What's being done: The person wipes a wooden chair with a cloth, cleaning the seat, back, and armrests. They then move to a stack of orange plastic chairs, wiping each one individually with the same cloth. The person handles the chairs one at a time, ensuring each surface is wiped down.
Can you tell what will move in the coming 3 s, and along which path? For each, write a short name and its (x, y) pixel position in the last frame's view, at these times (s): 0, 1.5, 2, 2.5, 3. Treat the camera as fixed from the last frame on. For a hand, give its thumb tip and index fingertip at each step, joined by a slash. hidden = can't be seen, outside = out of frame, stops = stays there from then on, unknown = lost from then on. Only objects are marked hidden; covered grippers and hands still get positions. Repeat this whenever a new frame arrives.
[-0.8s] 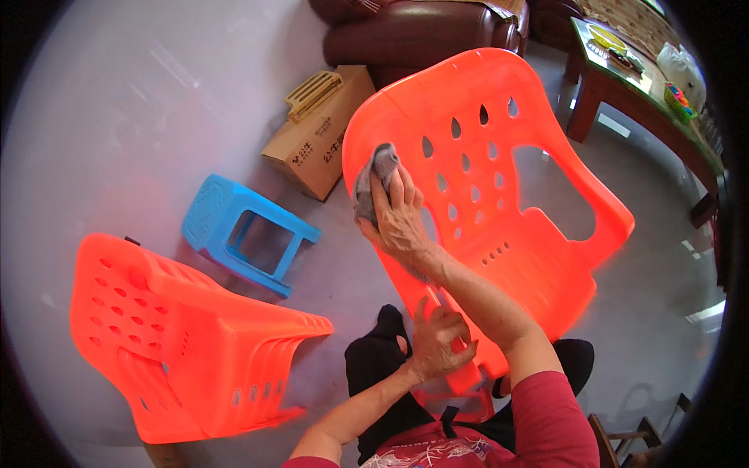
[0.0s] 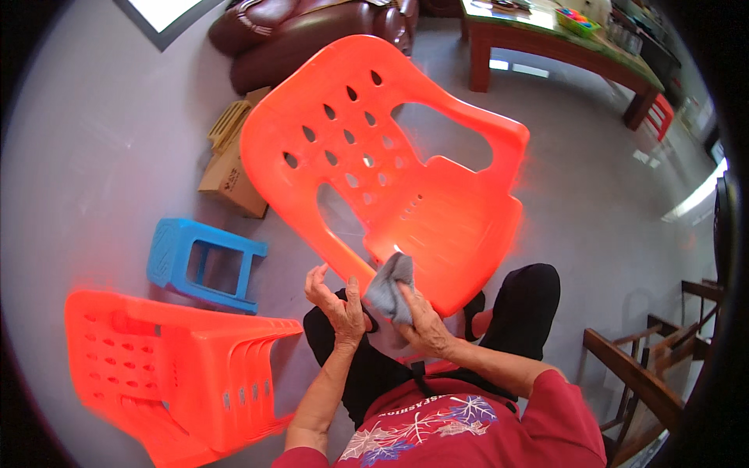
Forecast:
orange plastic armchair: (393, 194) (409, 168) (396, 162) (378, 176) (384, 191)
gray cloth: (391, 289) (518, 140) (508, 183) (457, 282) (497, 205)
left hand: (355, 280)/(329, 269) (393, 311)/(358, 293) (308, 245)/(297, 229) (264, 221)/(250, 206) (456, 298)/(429, 256)
right hand: (394, 321)/(396, 287) (526, 127)/(517, 128) (509, 157)/(504, 154) (465, 262)/(462, 251) (481, 224)/(489, 199)

